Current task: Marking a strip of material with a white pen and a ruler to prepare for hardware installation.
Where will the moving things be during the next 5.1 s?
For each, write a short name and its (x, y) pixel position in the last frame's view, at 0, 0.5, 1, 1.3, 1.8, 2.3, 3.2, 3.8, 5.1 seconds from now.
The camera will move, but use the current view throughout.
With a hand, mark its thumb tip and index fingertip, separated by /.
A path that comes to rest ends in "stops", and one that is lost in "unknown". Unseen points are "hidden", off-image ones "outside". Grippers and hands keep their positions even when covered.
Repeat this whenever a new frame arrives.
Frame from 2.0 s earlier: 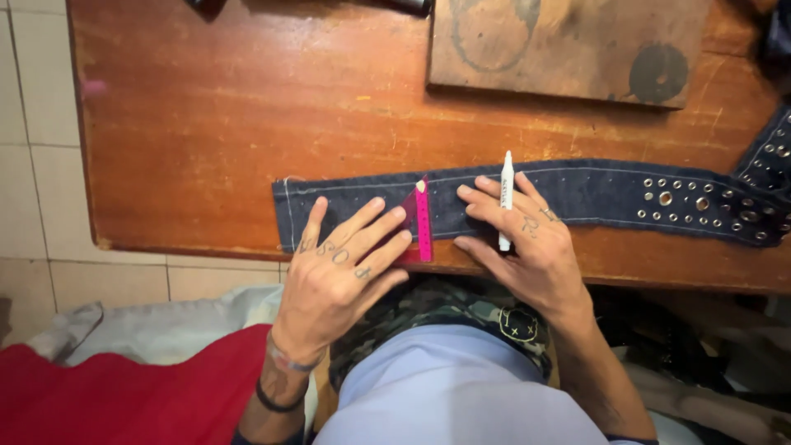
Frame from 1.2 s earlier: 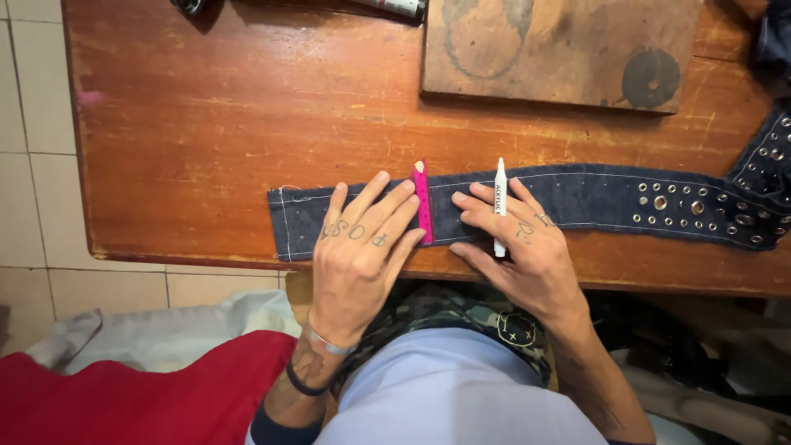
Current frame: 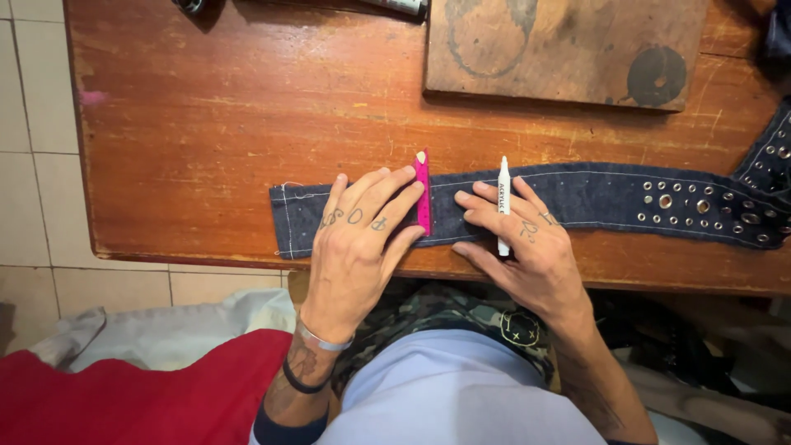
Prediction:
pink triangular ruler: (418, 201) (417, 199) (415, 202) (415, 203) (412, 203) (346, 222) (279, 205) (282, 212) (267, 208)
white marker pen: (504, 205) (503, 202) (501, 203) (502, 203) (500, 203) (498, 202) (399, 221) (362, 238) (362, 237)
left hand: (420, 231)/(420, 183) (418, 228)/(420, 183) (418, 231)/(418, 186) (404, 220)/(418, 184) (401, 229)/(416, 189) (349, 265)/(352, 226) (259, 259)/(270, 229) (277, 240)/(276, 206) (280, 242)/(270, 201)
right hand: (457, 248)/(468, 212) (456, 247)/(467, 213) (457, 249)/(466, 213) (457, 248)/(466, 212) (455, 248)/(464, 212) (452, 245)/(461, 213) (377, 267)/(367, 240) (348, 283)/(332, 257) (349, 280)/(336, 254)

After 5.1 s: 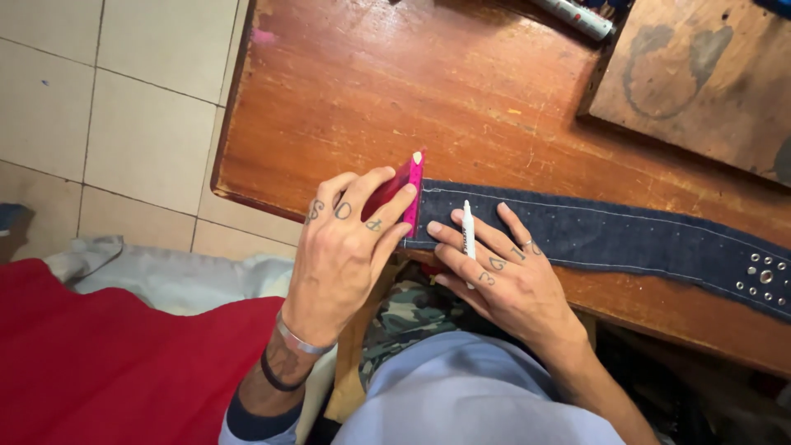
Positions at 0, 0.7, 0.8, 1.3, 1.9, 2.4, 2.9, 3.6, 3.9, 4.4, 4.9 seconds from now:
pink triangular ruler: (404, 193) (403, 194) (404, 195) (378, 191) (518, 210) (534, 217) (529, 220) (529, 222) (529, 225) (528, 227) (535, 211)
white marker pen: (470, 241) (468, 245) (474, 259) (623, 250) (608, 254) (604, 264) (605, 262) (606, 261) (623, 273) (604, 233) (601, 236)
left hand: (405, 229)/(412, 188) (405, 227)/(412, 185) (405, 226)/(413, 184) (378, 201)/(375, 150) (501, 230)/(522, 197) (527, 246)/(538, 214) (518, 249)/(535, 215) (522, 251)/(532, 205) (522, 254)/(531, 209) (518, 260)/(530, 212) (522, 237)/(535, 198)
right hand: (443, 280)/(442, 252) (443, 280)/(443, 256) (450, 285)/(449, 268) (565, 277)/(585, 247) (553, 280)/(572, 247) (558, 280)/(572, 254) (560, 277)/(573, 255) (561, 275)/(573, 253) (567, 277)/(583, 261) (543, 255)/(568, 227) (546, 256)/(566, 231)

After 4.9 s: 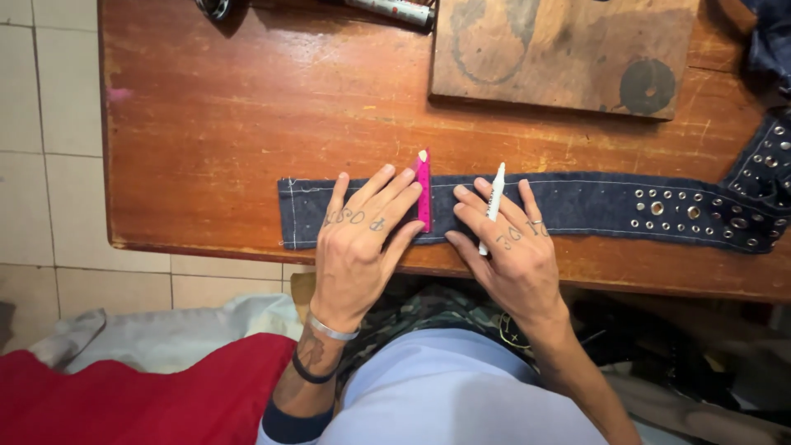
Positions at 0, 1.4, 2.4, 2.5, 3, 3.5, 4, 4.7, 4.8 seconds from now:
pink triangular ruler: (420, 197) (416, 195) (419, 200) (419, 198) (418, 201) (417, 200) (417, 202) (443, 203) (447, 207)
white marker pen: (493, 206) (493, 205) (493, 206) (495, 208) (484, 226) (473, 226) (478, 226) (528, 213) (528, 219)
left hand: (417, 224)/(416, 185) (416, 227)/(422, 199) (414, 226)/(415, 189) (414, 226)/(415, 189) (414, 228)/(414, 191) (413, 229)/(414, 189) (411, 230)/(412, 190) (436, 233)/(440, 196) (440, 232)/(443, 197)
right hand: (452, 236)/(458, 209) (452, 235)/(460, 208) (451, 236)/(459, 207) (459, 234)/(463, 207) (461, 221)/(462, 218) (452, 222)/(458, 218) (457, 220)/(463, 219) (512, 205)/(517, 207) (512, 205)/(517, 207)

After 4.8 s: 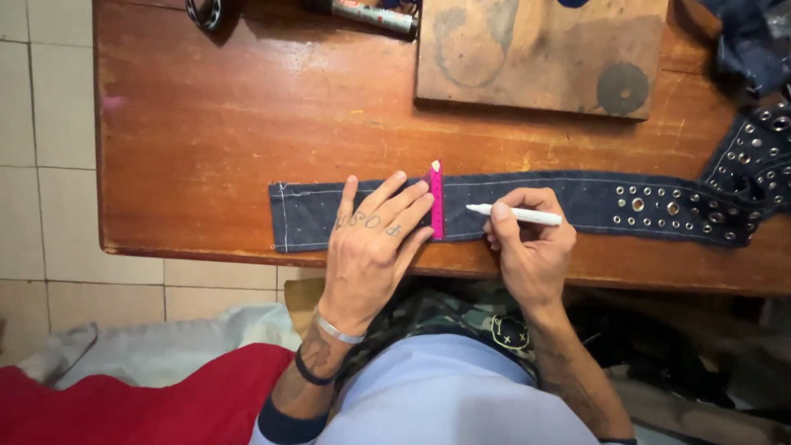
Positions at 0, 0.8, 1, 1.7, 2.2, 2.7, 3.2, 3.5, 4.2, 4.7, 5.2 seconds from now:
pink triangular ruler: (434, 204) (428, 199) (425, 190) stops
white marker pen: (514, 214) (515, 204) (494, 208) (506, 201) (507, 203) (511, 200) (510, 203) (511, 203) (488, 221) (477, 221) (544, 225)
left hand: (428, 229)/(430, 194) (422, 227)/(422, 194) (413, 217)/(414, 181) (422, 222)/(423, 187) (423, 215)/(425, 180) stops
right hand: (498, 201)/(503, 203) (492, 203)/(492, 189) (470, 221)/(461, 195) (468, 220)/(479, 181) (470, 220)/(480, 185) (470, 221)/(481, 186) (470, 223)/(481, 188) (470, 223)/(481, 186) (472, 211)/(474, 212) (460, 213)/(467, 209) (517, 225)/(523, 215)

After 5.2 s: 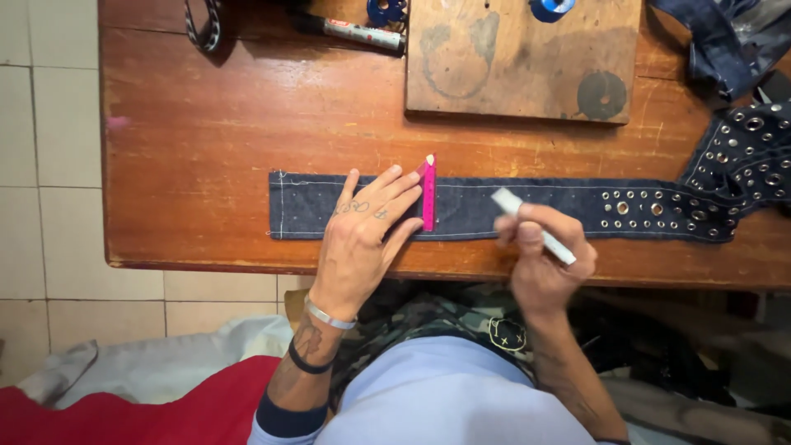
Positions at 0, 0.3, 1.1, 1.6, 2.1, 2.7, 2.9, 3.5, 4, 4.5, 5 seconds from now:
pink triangular ruler: (425, 197) (442, 201) (449, 196) (452, 190) (451, 191) (451, 193) (450, 195) (447, 194) (448, 194) (447, 190) (475, 197)
white marker pen: (535, 226) (521, 214) (525, 213) (526, 212) (525, 213) (528, 213) (527, 215) (501, 228) (497, 227) (521, 222) (546, 216)
left hand: (418, 224)/(420, 188) (434, 227)/(437, 193) (441, 225)/(447, 192) (444, 220)/(449, 185) unknown
right hand: (510, 227)/(514, 217) (490, 219)/(502, 190) (488, 221)/(502, 190) (489, 220)/(503, 191) (490, 221)/(504, 192) (490, 220)/(504, 191) (498, 218)/(509, 191) (482, 219)/(487, 220) (478, 218)/(483, 218) (499, 218)/(508, 216) (514, 218)/(528, 196)

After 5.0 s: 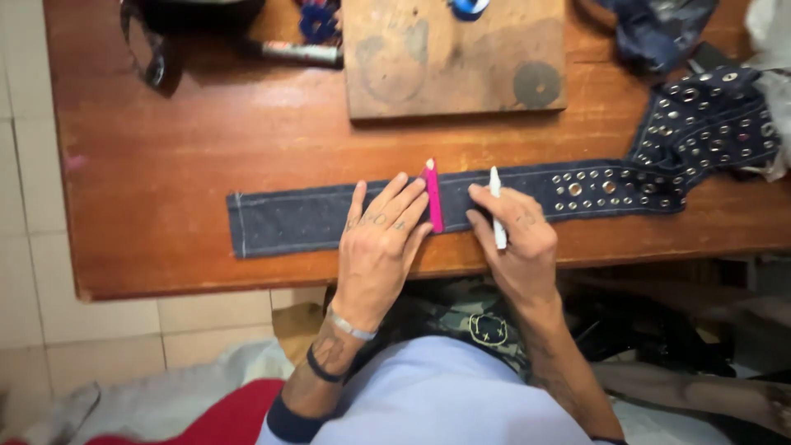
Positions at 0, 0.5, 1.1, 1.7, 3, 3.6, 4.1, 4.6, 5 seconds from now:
pink triangular ruler: (430, 198) (427, 203) (425, 195) (426, 196) (425, 195) (423, 192) (423, 195) (426, 196) (381, 186)
white marker pen: (498, 208) (504, 211) (502, 210) (503, 211) (505, 209) (481, 219) (473, 222) (537, 225) (538, 226)
denim strip with metal eyelets: (501, 198) (501, 198) (501, 198) (501, 198) (501, 198) (501, 198) (501, 198) (501, 198) (463, 199)
left hand: (426, 227)/(426, 196) (423, 233)/(423, 199) (421, 225)/(423, 192) (421, 224)/(421, 191) (420, 224)/(420, 191) (420, 225)/(420, 190) (420, 225)/(420, 190) (420, 225)/(418, 190) (377, 215)/(377, 178)
right hand: (471, 214)/(477, 191) (473, 217)/(482, 190) (473, 217)/(482, 190) (472, 218)/(480, 192) (474, 217)/(482, 189) (462, 214)/(468, 214) (453, 216)/(462, 214) (505, 215)/(508, 204) (510, 226)/(512, 211)

